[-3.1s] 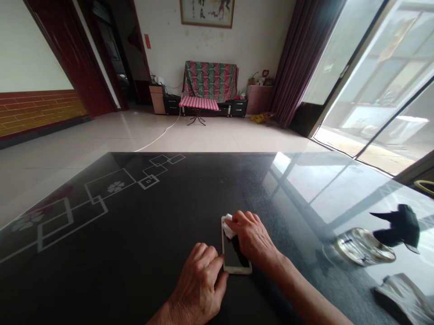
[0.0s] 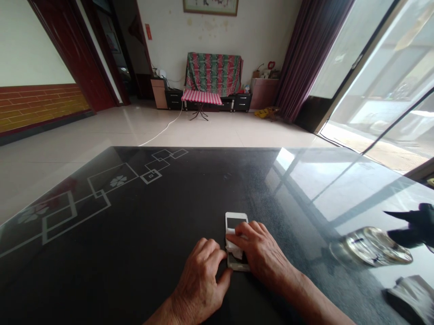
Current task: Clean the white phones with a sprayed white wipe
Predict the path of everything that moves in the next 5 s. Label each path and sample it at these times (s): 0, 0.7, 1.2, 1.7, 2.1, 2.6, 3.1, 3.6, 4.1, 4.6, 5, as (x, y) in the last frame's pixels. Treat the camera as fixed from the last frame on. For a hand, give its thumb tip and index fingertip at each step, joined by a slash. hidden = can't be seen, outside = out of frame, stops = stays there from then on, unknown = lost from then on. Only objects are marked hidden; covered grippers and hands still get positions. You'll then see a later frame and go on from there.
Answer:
white wipe: (234, 245) (230, 227) (236, 234) (232, 223) (232, 216) (240, 252) (232, 215) (244, 211) (250, 241) (249, 254) (244, 252)
white smartphone: (238, 240) (241, 243) (241, 236) (240, 229) (241, 229) (242, 228) (243, 229) (244, 228) (241, 226) stops
left hand: (225, 265)/(229, 263) (225, 265)/(233, 262) (224, 255)/(232, 257) (229, 251)/(233, 249) (230, 248)/(233, 247) (232, 247)/(233, 248) (231, 248)/(234, 249) (231, 248)/(235, 247) (232, 248)/(234, 244) stops
right hand: (238, 246)/(227, 243) (238, 228)/(231, 230) (245, 235)/(235, 235) (239, 224)/(230, 223) (240, 219)/(230, 217) (249, 250)/(239, 251) (238, 216)/(228, 214) (252, 213)/(238, 208) (259, 243)/(243, 238) (260, 257)/(240, 247) (252, 254)/(236, 249)

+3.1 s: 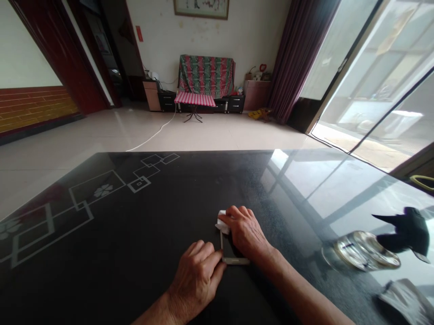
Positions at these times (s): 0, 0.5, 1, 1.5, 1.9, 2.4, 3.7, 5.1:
white wipe: (223, 223) (235, 217) (241, 251) (239, 265) (234, 263) (228, 220) (230, 275) (225, 229)
white smartphone: (233, 237) (234, 236) (232, 234) (233, 234) (234, 233) (235, 238) (222, 251) (230, 252)
left hand: (221, 259)/(224, 260) (222, 259)/(225, 257) (222, 259)/(225, 255) (224, 259)/(223, 255) (225, 258)/(224, 256) (224, 258)/(224, 257) (215, 284)/(216, 280) (215, 277)/(214, 282)
right hand: (228, 224)/(218, 221) (243, 219)/(229, 215) (249, 252)/(234, 247) (251, 268)/(230, 257) (242, 265)/(227, 260) (236, 219)/(224, 218) (244, 278)/(219, 270) (232, 230)/(215, 226)

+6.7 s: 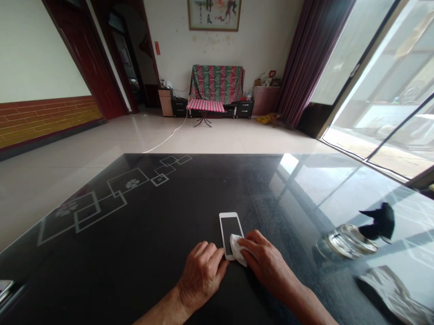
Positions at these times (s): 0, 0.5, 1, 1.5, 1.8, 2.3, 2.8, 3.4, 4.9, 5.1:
white wipe: (237, 248) (237, 229) (238, 228) (247, 257) (237, 258) (243, 258) (242, 238) (236, 216) (223, 239) (226, 241)
white smartphone: (232, 235) (233, 235) (233, 235) (234, 235) (234, 235) (234, 235) (234, 236) (234, 236) (238, 263) (237, 264)
left hand: (225, 258)/(224, 258) (226, 257)/(225, 255) (226, 257)/(226, 253) (227, 256)/(226, 252) (228, 255)/(226, 253) (228, 255)/(226, 254) (227, 255)/(226, 255) (228, 256)/(225, 257) (232, 293)/(226, 282) (228, 292)/(226, 280)
right hand: (245, 248)/(237, 250) (244, 229)/(235, 230) (246, 229)/(236, 229) (256, 258)/(240, 255) (245, 260)/(233, 262) (251, 258)/(235, 254) (253, 239)/(236, 234) (243, 215)/(231, 214) (230, 238)/(220, 238) (232, 240)/(222, 240)

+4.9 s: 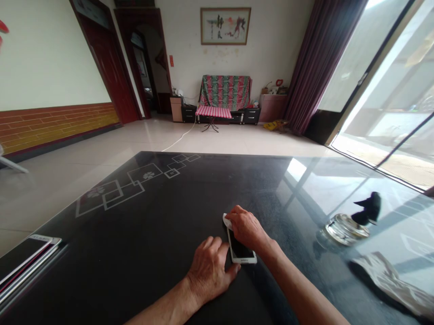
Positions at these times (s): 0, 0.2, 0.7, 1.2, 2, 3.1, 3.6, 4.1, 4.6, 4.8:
white wipe: (228, 221) (231, 223) (230, 229) (236, 252) (245, 258) (250, 260) (255, 250) (256, 245) (253, 220) (251, 218)
left hand: (235, 264)/(230, 255) (231, 263)/(230, 253) (230, 262)/(229, 254) (229, 260)/(228, 253) (231, 259)/(231, 248) (233, 257)/(234, 250) (233, 256)/(236, 248) (237, 255)/(237, 242) stops
right hand: (234, 220)/(225, 221) (236, 222)/(227, 223) (237, 232)/(228, 232) (243, 255)/(231, 255) (251, 258)/(236, 259) (255, 260)/(241, 264) (259, 251)/(247, 253) (261, 247)/(249, 248) (259, 221)/(246, 219) (259, 220)/(246, 218)

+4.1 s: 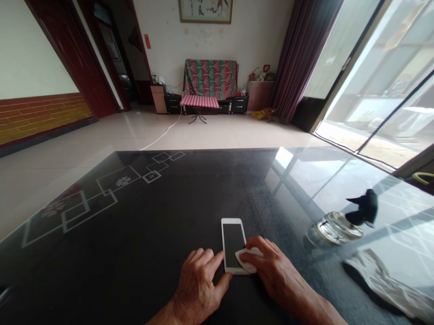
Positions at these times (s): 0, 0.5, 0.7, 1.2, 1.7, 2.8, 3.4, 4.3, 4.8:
white wipe: (248, 259) (243, 227) (242, 224) (246, 237) (246, 232) (245, 226) (250, 241) (254, 262) (256, 271)
right hand: (253, 260)/(240, 263) (250, 227)/(236, 226) (250, 226)/(236, 224) (253, 236)/(239, 236) (252, 232)/(240, 230) (253, 227)/(241, 226) (257, 243)/(242, 238) (266, 263)/(246, 257) (267, 272)/(246, 265)

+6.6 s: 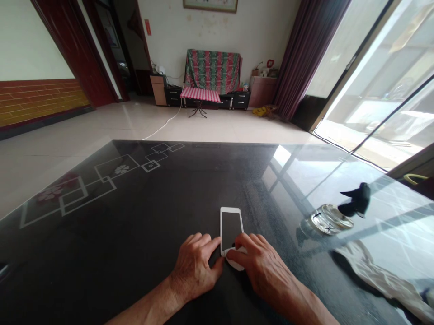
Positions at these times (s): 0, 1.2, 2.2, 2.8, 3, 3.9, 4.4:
white wipe: (235, 258) (232, 255) (230, 237) (231, 225) (232, 229) (226, 217) (227, 219)
right hand: (240, 259)/(228, 262) (236, 255)/(224, 261) (231, 240)/(223, 244) (233, 228)/(225, 230) (236, 230)/(227, 233) (230, 218)/(220, 218) (232, 221)/(220, 221)

